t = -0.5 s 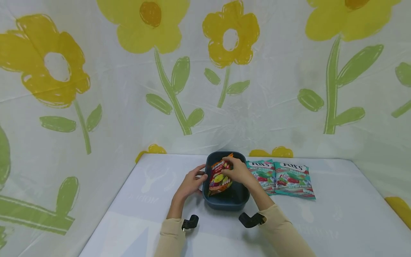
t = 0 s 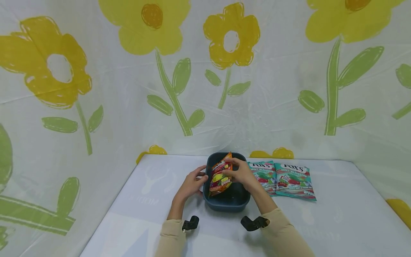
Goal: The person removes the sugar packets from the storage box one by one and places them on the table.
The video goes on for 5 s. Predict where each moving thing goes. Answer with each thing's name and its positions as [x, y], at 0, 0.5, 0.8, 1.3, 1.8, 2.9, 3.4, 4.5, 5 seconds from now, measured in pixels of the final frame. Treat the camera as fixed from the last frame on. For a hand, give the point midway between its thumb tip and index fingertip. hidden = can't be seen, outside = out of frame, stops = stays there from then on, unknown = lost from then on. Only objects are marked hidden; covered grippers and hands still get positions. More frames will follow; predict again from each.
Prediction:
orange Fox's Fruits candy packet: [220, 176] [219, 176] [220, 176] [221, 175] [224, 176] [236, 177] [245, 180] [257, 181] [264, 182]
right hand: [223, 165] [222, 165] [224, 165] [225, 165] [229, 166] [243, 167] [253, 169] [267, 172] [276, 174]

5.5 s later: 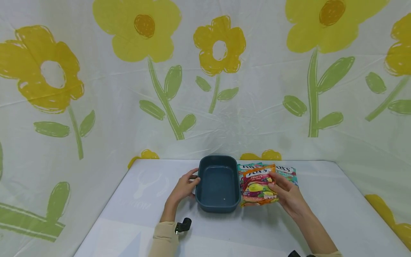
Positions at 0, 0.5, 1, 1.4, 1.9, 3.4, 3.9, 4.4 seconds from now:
orange Fox's Fruits candy packet: [259, 186] [260, 194] [260, 204] [260, 206] [259, 210] [259, 214] stops
right hand: [269, 177] [270, 184] [268, 193] [268, 196] [266, 199] [264, 211] [267, 211] [268, 212]

